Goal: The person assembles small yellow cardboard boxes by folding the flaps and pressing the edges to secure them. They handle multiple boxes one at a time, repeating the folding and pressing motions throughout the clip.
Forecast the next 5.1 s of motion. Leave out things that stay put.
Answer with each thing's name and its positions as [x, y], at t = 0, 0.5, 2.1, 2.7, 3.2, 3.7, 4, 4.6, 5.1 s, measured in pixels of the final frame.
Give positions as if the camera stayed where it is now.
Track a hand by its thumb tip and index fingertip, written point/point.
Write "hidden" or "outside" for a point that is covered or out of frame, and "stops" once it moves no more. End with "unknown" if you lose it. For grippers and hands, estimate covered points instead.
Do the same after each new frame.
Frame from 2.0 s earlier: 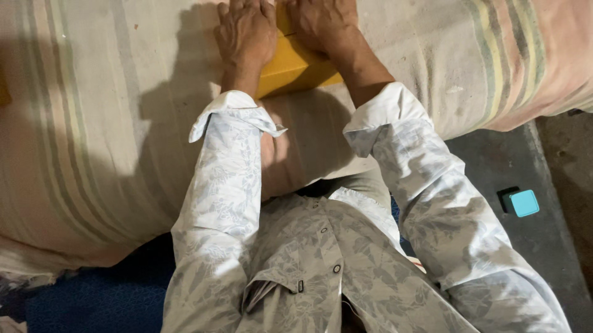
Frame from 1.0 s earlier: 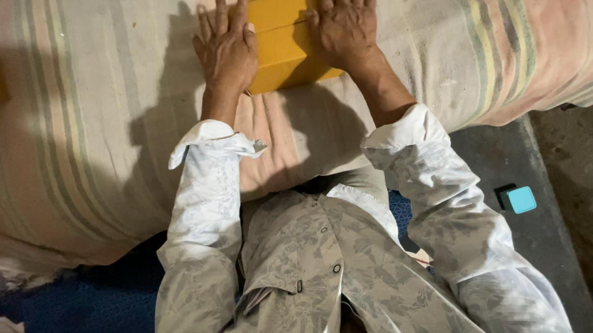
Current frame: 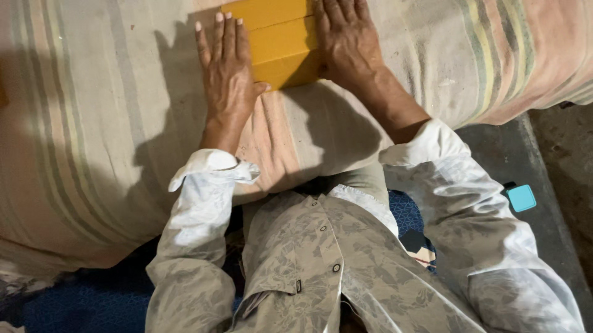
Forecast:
left hand: [270, 87]/[239, 23] [270, 89]/[233, 27] [266, 2]/outside [262, 8]/[258, 1] [262, 6]/[256, 4] outside [269, 11]/outside [287, 84]/[272, 7] [277, 68]/[264, 6]

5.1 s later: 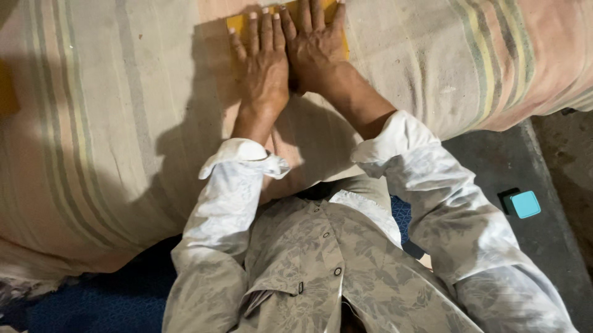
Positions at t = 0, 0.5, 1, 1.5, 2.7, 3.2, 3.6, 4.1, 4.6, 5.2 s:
left hand: [280, 76]/[267, 15] [273, 85]/[246, 25] [285, 71]/[250, 27] [275, 18]/[261, 3] [288, 33]/outside [287, 88]/[275, 30] [293, 80]/[270, 23] [281, 46]/[259, 19] [268, 17]/[254, 6] [272, 20]/[252, 15]
right hand: [289, 88]/[284, 8] [299, 72]/[308, 2] [316, 74]/[319, 8] [296, 32]/[308, 1] [291, 85]/[296, 4] [303, 91]/[295, 8] [294, 73]/[307, 6] [290, 21]/outside [306, 18]/outside [292, 22]/outside

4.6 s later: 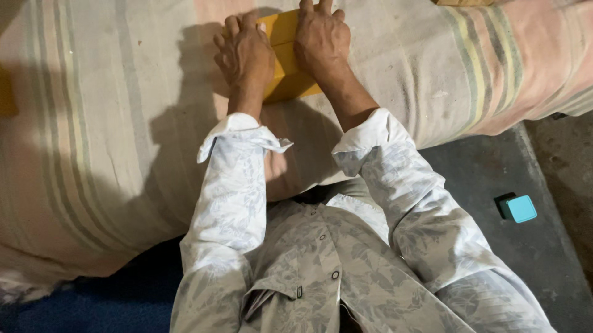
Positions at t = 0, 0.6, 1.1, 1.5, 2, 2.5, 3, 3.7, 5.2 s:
small yellow cardboard box: [289, 56] [286, 56] [287, 56] [288, 57] [288, 57] [289, 56] [289, 56] [289, 56] [280, 36]
left hand: [265, 24]/[251, 14] [269, 28]/[249, 23] [267, 27]/[244, 20] [265, 27]/[253, 13] [269, 20]/[247, 18] [266, 23]/[247, 22] [273, 31]/[245, 11] [265, 32]/[243, 15] [255, 45]/[229, 11]
right hand: [302, 26]/outside [288, 30]/[314, 0] [290, 31]/[317, 14] [305, 21]/[315, 6] [290, 18]/outside [294, 19]/outside [302, 30]/outside [308, 29]/outside [315, 23]/outside

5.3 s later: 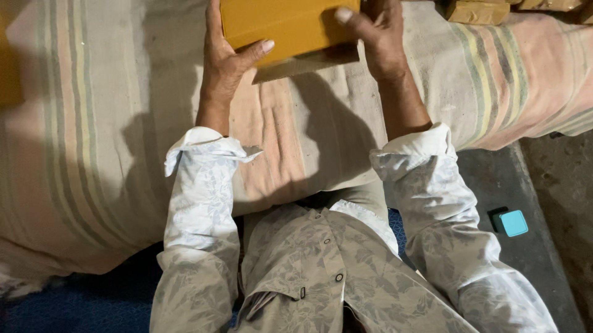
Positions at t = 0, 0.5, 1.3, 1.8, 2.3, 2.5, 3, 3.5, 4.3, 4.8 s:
small yellow cardboard box: [289, 31] [299, 81] [300, 71] [298, 74] [298, 72] [294, 77] [303, 73] [297, 77] stops
left hand: [268, 49]/outside [253, 93]/[250, 68] [267, 82]/[257, 61] [266, 74]/[258, 45] [267, 94]/[258, 68] [263, 90]/[262, 70] [300, 50]/[285, 36] [272, 48]/[260, 45] [268, 47]/[264, 51] [279, 49]/[275, 41]
right hand: [344, 19]/outside [335, 81]/[338, 55] [333, 76]/[350, 42] [340, 62]/[359, 27] [241, 72]/[249, 45] [287, 61]/[308, 34] [317, 50]/[333, 30] [309, 50]/[325, 27] [271, 49]/[278, 47] unknown

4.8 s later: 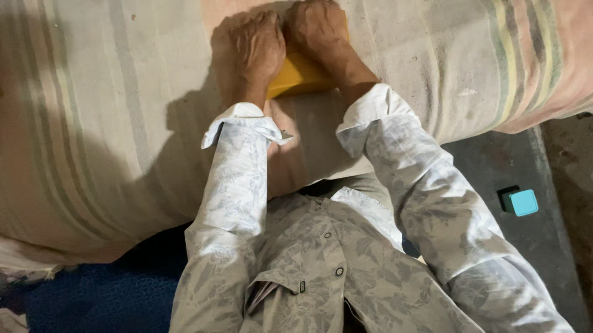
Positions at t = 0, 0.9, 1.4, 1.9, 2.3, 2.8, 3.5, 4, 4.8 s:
left hand: [277, 20]/[273, 10] [285, 18]/[283, 12] [286, 18]/[284, 9] [297, 98]/[287, 30] [297, 90]/[292, 28] [295, 88]/[293, 29] [297, 25]/[283, 5] [274, 12]/[273, 19] [306, 69]/[294, 21]

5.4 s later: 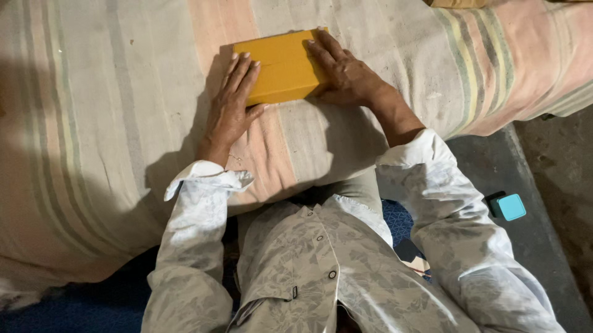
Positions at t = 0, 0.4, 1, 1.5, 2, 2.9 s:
left hand: [267, 107]/[257, 61] [280, 57]/[264, 36] [271, 47]/[260, 43] [272, 51]/[256, 42] [262, 53]/[253, 39] [272, 49]/[256, 39]
right hand: [318, 99]/[309, 39] [296, 68]/[311, 32] [300, 48]/[312, 34] [289, 53]/[311, 36] [273, 58]/[304, 24] [304, 41]/[317, 25]

